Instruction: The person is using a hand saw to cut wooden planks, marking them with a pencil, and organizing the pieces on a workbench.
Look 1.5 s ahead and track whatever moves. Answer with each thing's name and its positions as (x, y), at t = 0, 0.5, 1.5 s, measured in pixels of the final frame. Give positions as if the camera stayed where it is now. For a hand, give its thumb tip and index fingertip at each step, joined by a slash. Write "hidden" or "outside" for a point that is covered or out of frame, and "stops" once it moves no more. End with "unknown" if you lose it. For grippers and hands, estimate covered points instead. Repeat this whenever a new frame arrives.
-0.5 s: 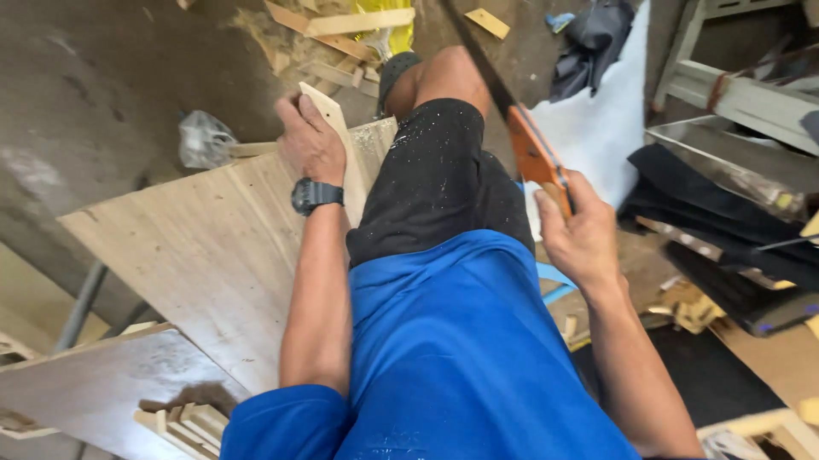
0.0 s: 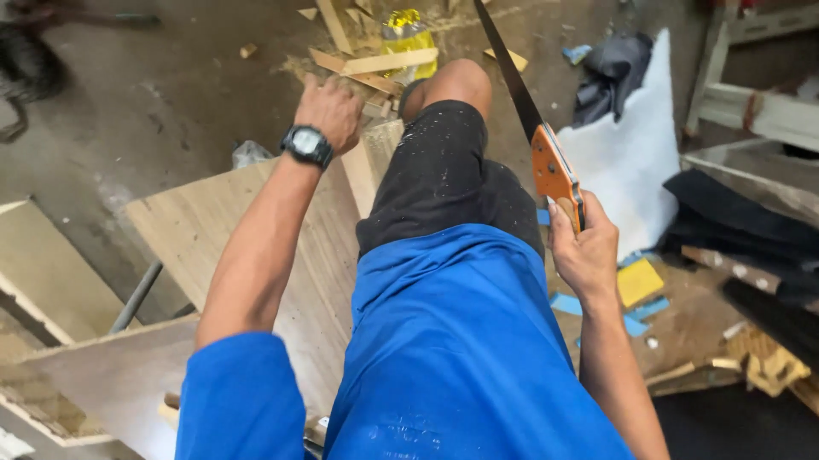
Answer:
hand saw with orange handle: (537, 134) (560, 138) (615, 154)
long pale wooden plank: (362, 189) (365, 194) (362, 213)
left hand: (360, 112)/(353, 104) (377, 139)/(377, 133) (417, 330)/(388, 325)
right hand: (556, 206)/(556, 208) (576, 204)/(573, 202) (633, 195)/(636, 185)

